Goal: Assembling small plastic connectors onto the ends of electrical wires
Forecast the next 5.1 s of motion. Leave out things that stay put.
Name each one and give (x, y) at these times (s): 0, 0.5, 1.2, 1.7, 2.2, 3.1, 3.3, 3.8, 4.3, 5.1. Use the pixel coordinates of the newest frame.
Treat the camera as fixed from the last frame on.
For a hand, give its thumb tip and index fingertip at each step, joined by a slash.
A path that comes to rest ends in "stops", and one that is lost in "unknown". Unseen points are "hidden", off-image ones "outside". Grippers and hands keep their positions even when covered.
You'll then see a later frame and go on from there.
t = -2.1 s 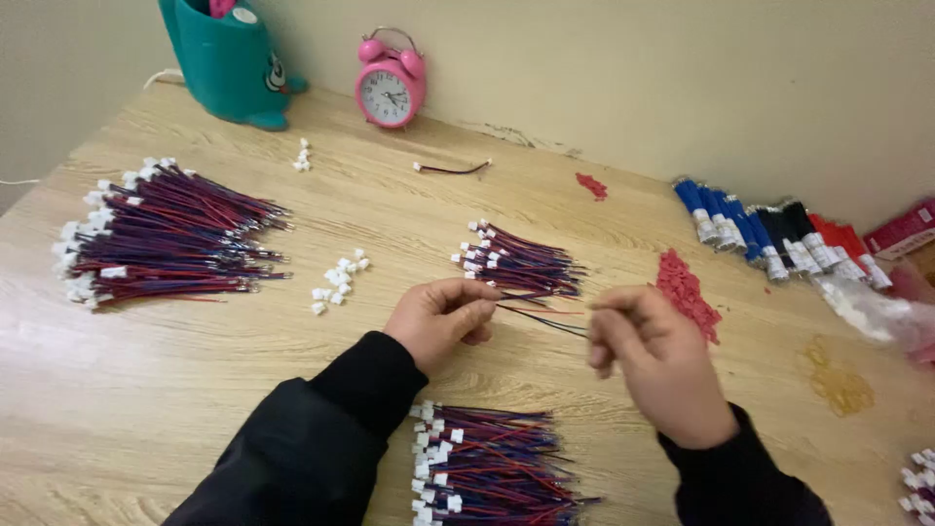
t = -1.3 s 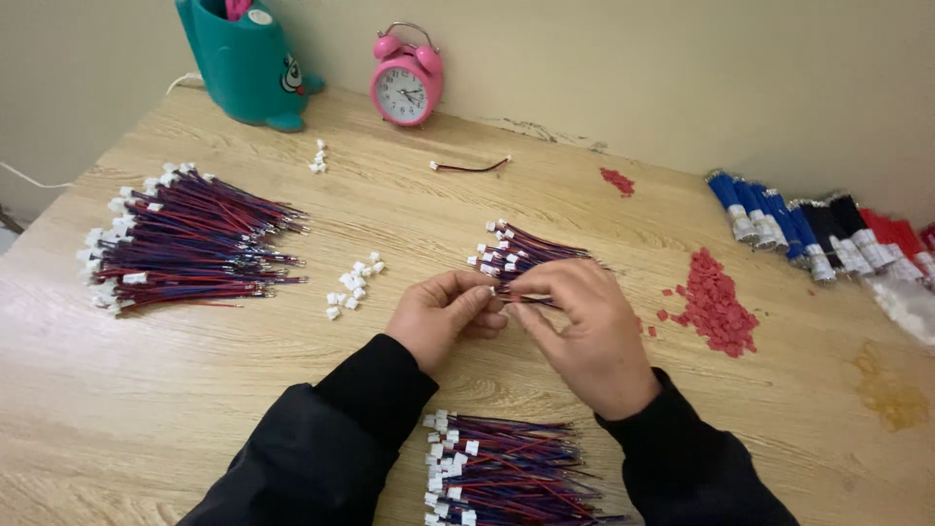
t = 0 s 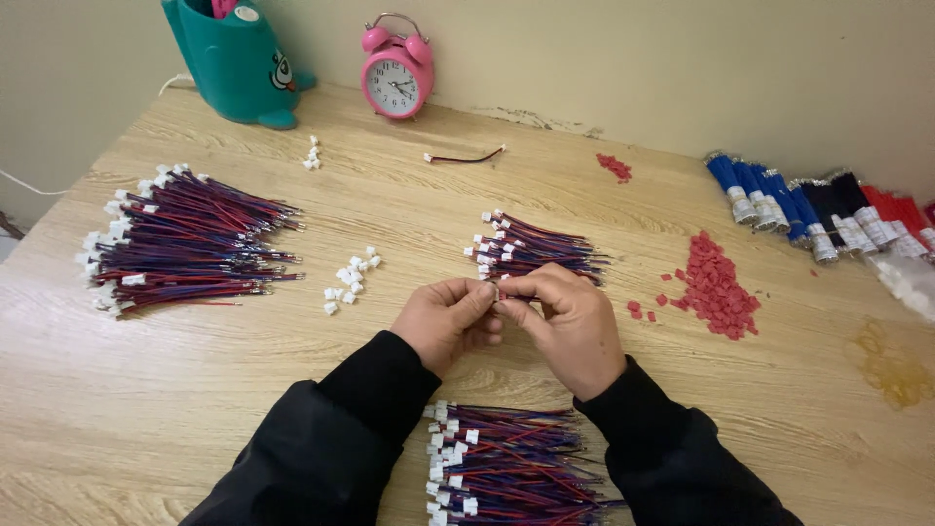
three-wire lead with white plug: (529, 302) (523, 305) (516, 307) (511, 307) (499, 378) hidden hidden hidden hidden hidden
three-wire lead with white plug: hidden hidden hidden hidden hidden (542, 314) (541, 314) (550, 314) (533, 316) (514, 291)
small red plastic clip: hidden hidden hidden hidden hidden hidden (651, 313) (601, 303) (533, 290) (494, 287)
left hand: (494, 287)/(498, 298) (493, 295)/(499, 301) (501, 305)/(507, 301) (498, 282)/(501, 278) (498, 279)/(507, 277) (490, 294)/(496, 282) (493, 297)/(499, 285) (489, 296)/(500, 284) (488, 287)/(491, 274) (484, 276)/(481, 263)
right hand: (499, 301)/(495, 287) (506, 310)/(498, 293) (508, 311)/(508, 300) (511, 323)/(509, 313) (495, 370)/(503, 372) (639, 317)/(642, 304) (658, 314)/(655, 309) (644, 307)/(657, 303) (532, 311)/(537, 276) (491, 297)/(490, 280)

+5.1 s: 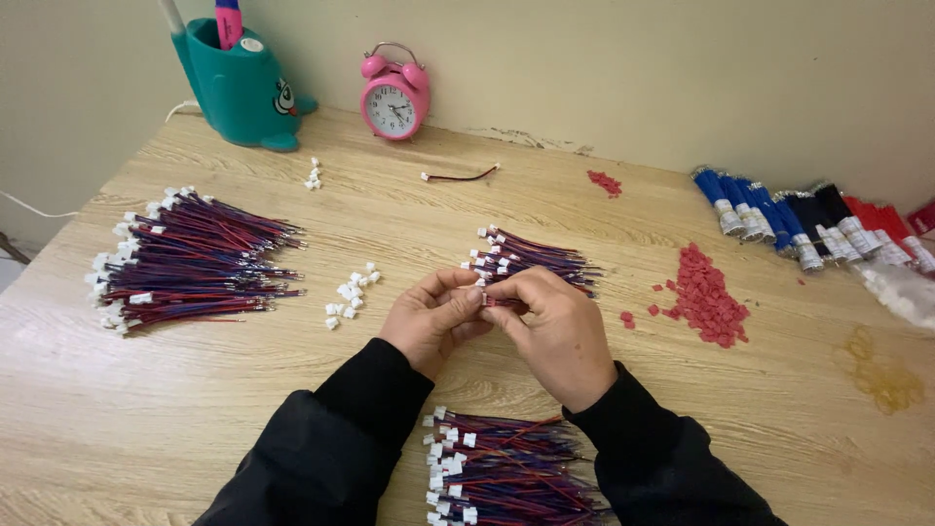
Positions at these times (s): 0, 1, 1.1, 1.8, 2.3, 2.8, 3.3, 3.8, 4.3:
left hand: (479, 290)/(476, 278) (489, 312)/(485, 282) (488, 312)/(485, 280) (483, 305)/(480, 275) (484, 305)/(481, 276) (480, 296)/(481, 276) (486, 300)/(483, 280) (483, 296)/(487, 296) (484, 297)/(489, 302)

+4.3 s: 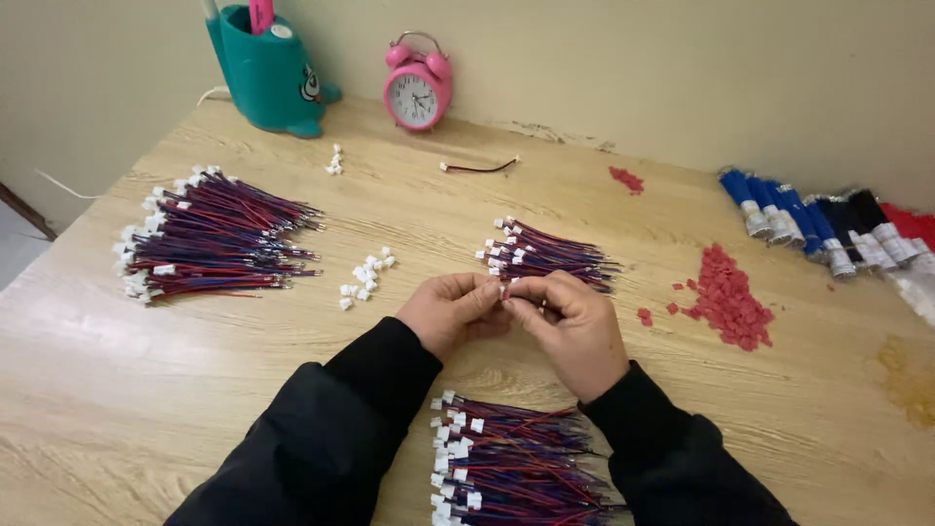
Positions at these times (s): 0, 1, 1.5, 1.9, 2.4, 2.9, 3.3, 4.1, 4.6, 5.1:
small red plastic clip: (505, 294) hidden hidden (510, 306) (508, 301) (514, 315) (513, 310) stops
left hand: (501, 285)/(505, 292) (508, 297)/(512, 300) (507, 299)/(511, 298) (504, 293)/(504, 301) (502, 290)/(504, 300) (510, 312)/(510, 311) (512, 318)/(514, 311) (500, 293)/(506, 296) stops
right hand: (507, 302)/(505, 290) (510, 307)/(503, 295) (509, 306)/(506, 297) (511, 309)/(505, 295) (507, 303)/(503, 295) (513, 321)/(510, 305) (513, 326)/(511, 314) (512, 306)/(504, 296) stops

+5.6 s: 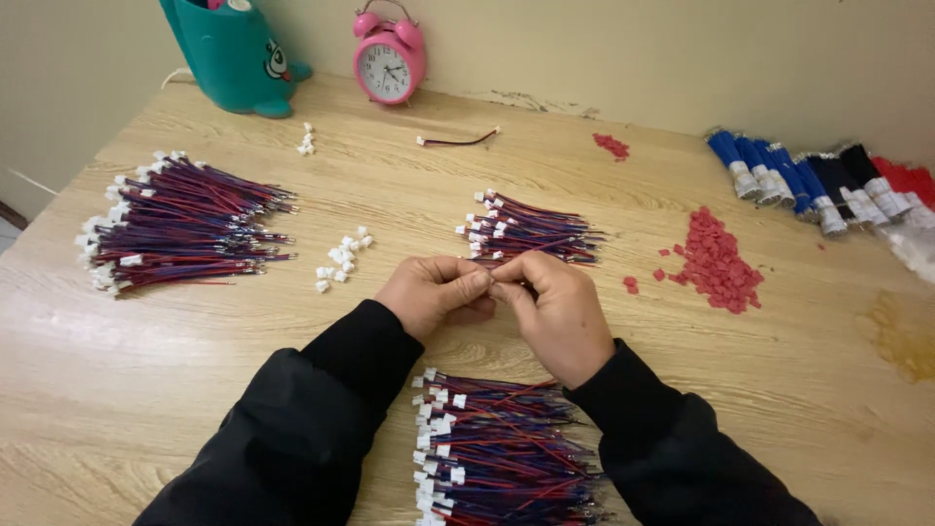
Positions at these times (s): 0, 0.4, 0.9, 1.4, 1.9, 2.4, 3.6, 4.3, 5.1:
three-wire lead with white plug: (514, 285) (515, 281) (504, 277) (474, 382) (496, 399) (520, 426) stops
three-wire lead with white plug: hidden hidden hidden hidden hidden (525, 332) (542, 291) (537, 289) (535, 274)
left hand: (486, 277)/(488, 278) (485, 273)/(489, 274) (496, 278)/(493, 271) (483, 261)/(482, 240) (485, 257)/(491, 249) (495, 287)/(503, 280) (484, 279)/(492, 267) (478, 266)/(493, 268) (480, 263)/(489, 254)
right hand: (489, 284)/(489, 276) (495, 279)/(487, 268) (497, 279)/(482, 272) (473, 364)/(491, 364) (477, 388)/(493, 382) (544, 284)/(537, 288) (638, 282)/(647, 270) (629, 298)/(630, 289) (576, 366)/(572, 354)

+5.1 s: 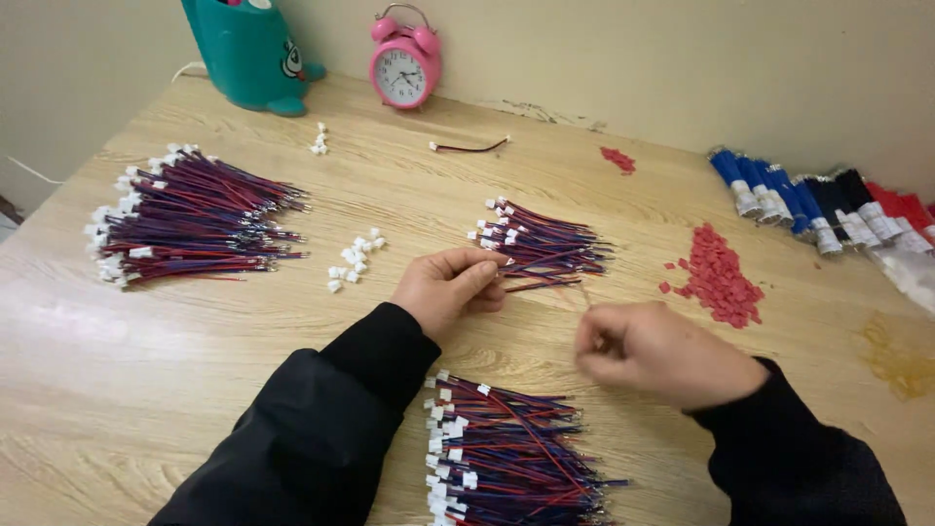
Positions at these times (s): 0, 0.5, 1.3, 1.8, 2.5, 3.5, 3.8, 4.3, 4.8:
three-wire lead with white plug: (546, 279) (543, 277) (521, 270) (528, 274) stops
left hand: (492, 267)/(501, 258) (485, 256)/(487, 251) (493, 264)/(489, 242) (496, 268)/(489, 243) (497, 271)/(489, 245) (489, 264)/(487, 245) (489, 264)/(486, 242) (494, 266)/(493, 241) (494, 274)/(494, 240)
right hand: (589, 371)/(584, 360) (521, 387)/(516, 393) (506, 275)/(495, 248) (509, 281)/(502, 260) (510, 281)/(508, 268) (510, 276)/(504, 263) (502, 283)/(503, 263) (504, 279)/(497, 264) (509, 280)/(502, 269)

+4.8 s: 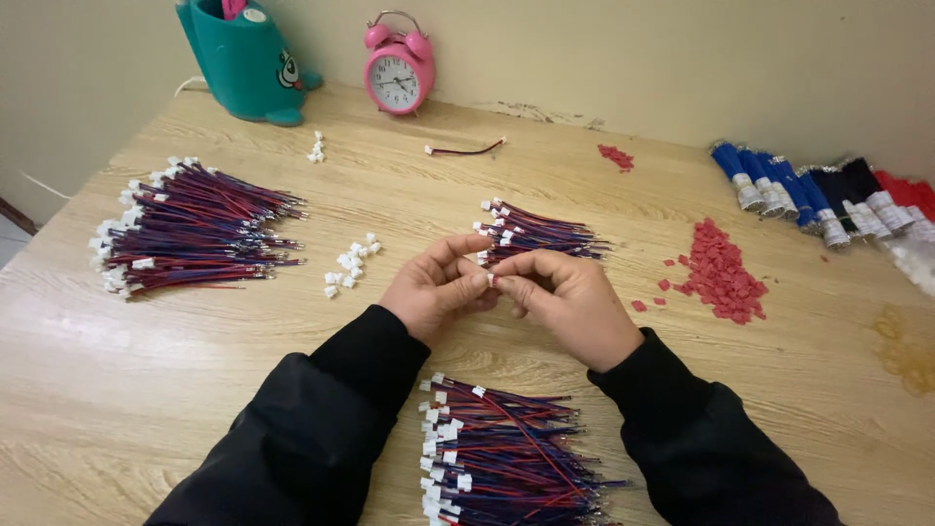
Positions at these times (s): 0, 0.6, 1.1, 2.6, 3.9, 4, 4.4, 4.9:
three-wire lead with white plug: (523, 279) (516, 296) (513, 418) hidden hidden hidden hidden hidden
three-wire lead with white plug: hidden hidden hidden (554, 298) (519, 273) stops
left hand: (487, 277)/(486, 243) (497, 294)/(506, 263) (493, 267)/(491, 248) (503, 290)/(502, 276) (494, 271)/(490, 252) stops
right hand: (500, 283)/(492, 272) (499, 292)/(496, 288) (478, 412)/(514, 395) (658, 295)/(665, 294) (502, 277)/(492, 257) (498, 277)/(488, 251) (493, 279)/(493, 265) (497, 283)/(496, 274)

